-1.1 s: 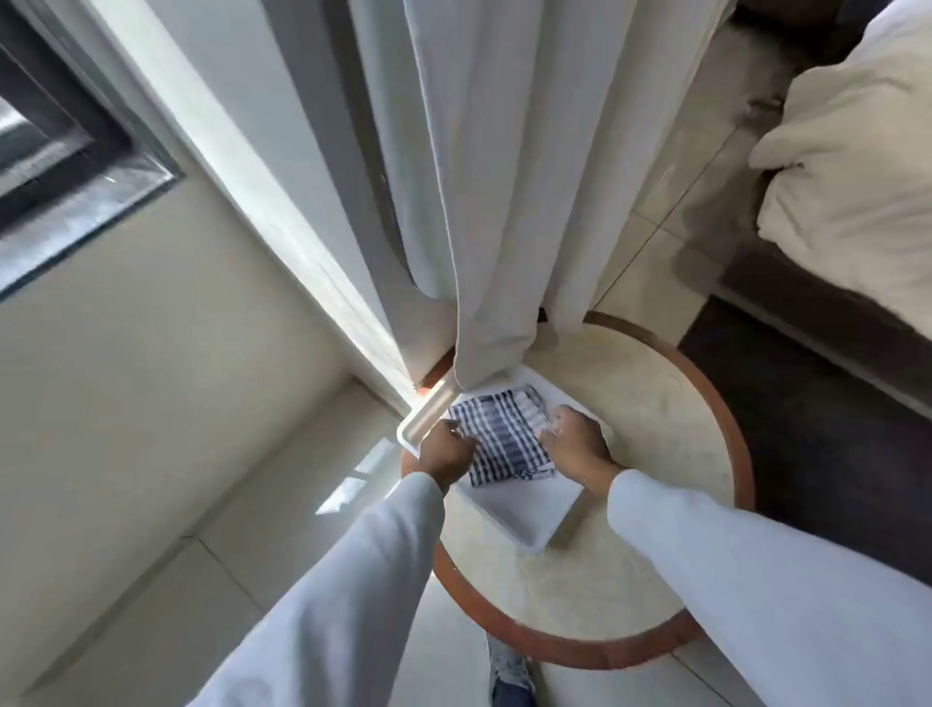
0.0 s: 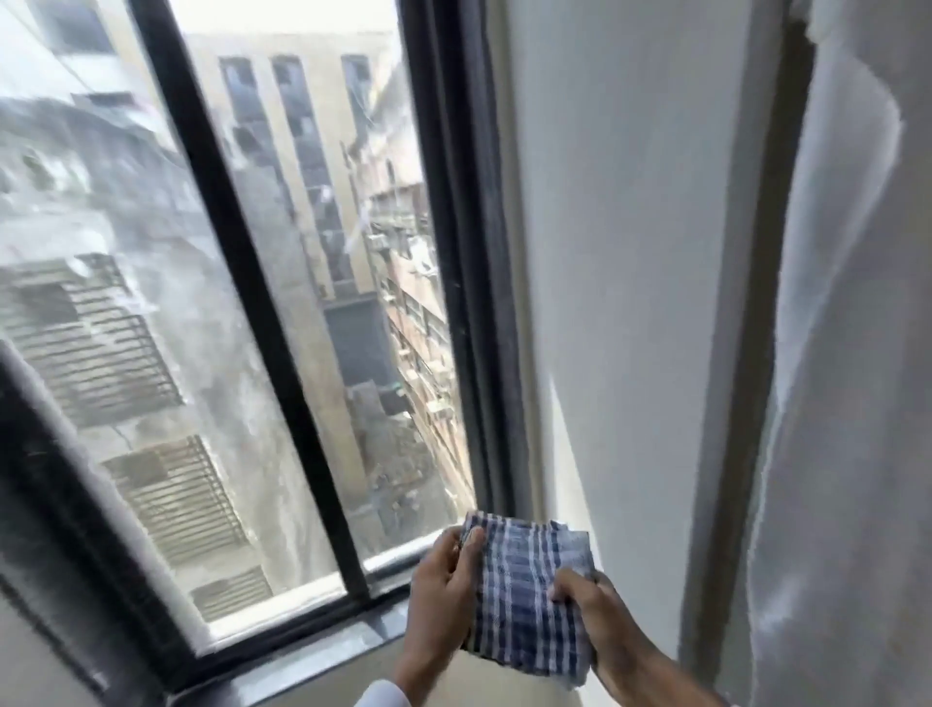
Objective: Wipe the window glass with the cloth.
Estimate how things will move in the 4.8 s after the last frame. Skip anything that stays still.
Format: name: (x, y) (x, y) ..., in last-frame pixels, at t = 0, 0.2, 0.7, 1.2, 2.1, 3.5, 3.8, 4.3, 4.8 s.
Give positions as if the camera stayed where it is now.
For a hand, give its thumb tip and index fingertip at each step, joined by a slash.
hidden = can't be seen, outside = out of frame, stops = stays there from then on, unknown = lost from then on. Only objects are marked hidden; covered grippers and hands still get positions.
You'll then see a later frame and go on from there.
blue and white checkered cloth: (527, 598) (387, 450) (126, 236) (168, 212) (75, 338) (341, 255) (347, 253) (307, 200) (316, 261)
left hand: (482, 535)/(488, 553) (325, 393)/(341, 410) outside outside outside (285, 304)/(219, 173) (287, 304)/(218, 171) (276, 316)/(219, 178) (256, 282)/(218, 241)
right hand: (545, 604)/(542, 610) (410, 448)/(402, 431) (123, 264)/(123, 223) (137, 249)/(114, 188) (50, 373)/outside (314, 297)/(297, 253) (308, 275)/(320, 229) (287, 252)/(260, 206) (330, 221)/(312, 236)

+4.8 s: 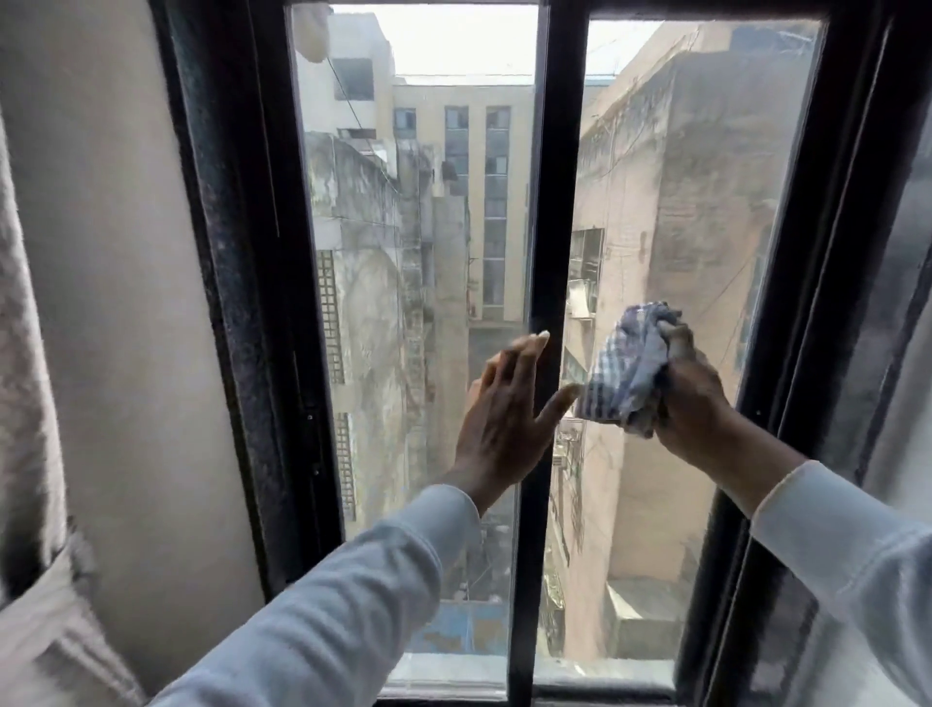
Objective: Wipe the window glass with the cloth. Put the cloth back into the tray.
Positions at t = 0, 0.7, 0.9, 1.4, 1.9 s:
blue and white checkered cloth: (629, 367) (530, 629) outside outside outside
left hand: (586, 392)/(542, 330) (470, 605)/(483, 601) outside outside outside
right hand: (664, 330)/(631, 339) (580, 626)/(573, 615) outside outside outside

